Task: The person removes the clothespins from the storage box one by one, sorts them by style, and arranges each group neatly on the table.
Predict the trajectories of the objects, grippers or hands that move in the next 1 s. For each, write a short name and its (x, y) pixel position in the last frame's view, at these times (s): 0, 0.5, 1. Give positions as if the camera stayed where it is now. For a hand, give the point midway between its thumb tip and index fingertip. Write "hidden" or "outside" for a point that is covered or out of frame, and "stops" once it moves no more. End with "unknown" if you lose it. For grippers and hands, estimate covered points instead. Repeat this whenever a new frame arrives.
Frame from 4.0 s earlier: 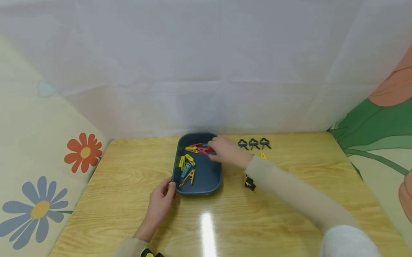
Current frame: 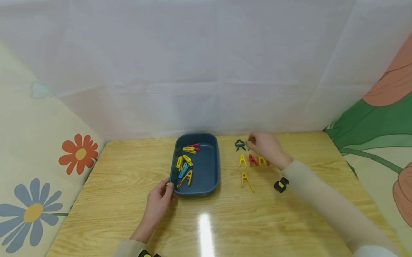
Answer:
right hand: (234, 142) (214, 137) (192, 136)

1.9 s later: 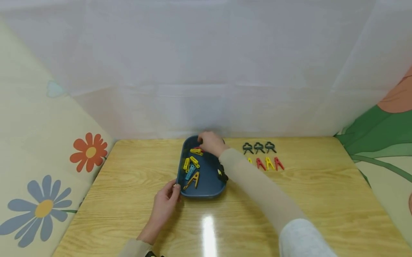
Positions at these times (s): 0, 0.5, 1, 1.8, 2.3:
right hand: (186, 143) (188, 146) (190, 151) (191, 151) (194, 148)

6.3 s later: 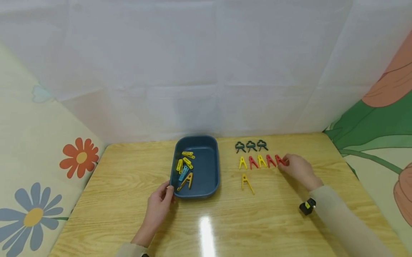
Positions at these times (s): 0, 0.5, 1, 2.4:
right hand: (267, 163) (258, 154) (240, 147) (180, 140)

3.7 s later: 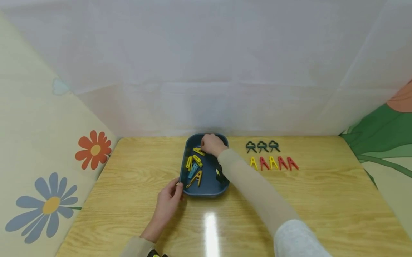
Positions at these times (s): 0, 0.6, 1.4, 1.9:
yellow clothespin: (199, 151) (199, 150) (200, 148) (204, 144)

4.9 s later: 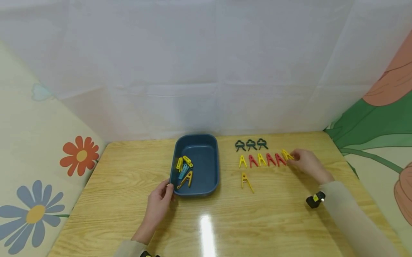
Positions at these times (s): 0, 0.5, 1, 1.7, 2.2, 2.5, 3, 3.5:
right hand: (274, 158) (274, 160) (274, 160) (274, 159) (274, 159) (268, 151) (242, 141) (209, 136)

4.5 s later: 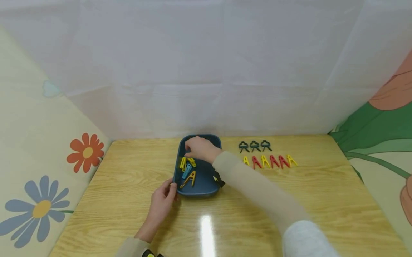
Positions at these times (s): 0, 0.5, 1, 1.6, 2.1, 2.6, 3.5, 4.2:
yellow clothespin: (192, 162) (192, 161) (192, 160) (194, 155) (195, 155) (196, 156) (195, 156) (198, 148)
right hand: (174, 154) (175, 159) (178, 159) (186, 156) (185, 150) (186, 152) (187, 152) (193, 149)

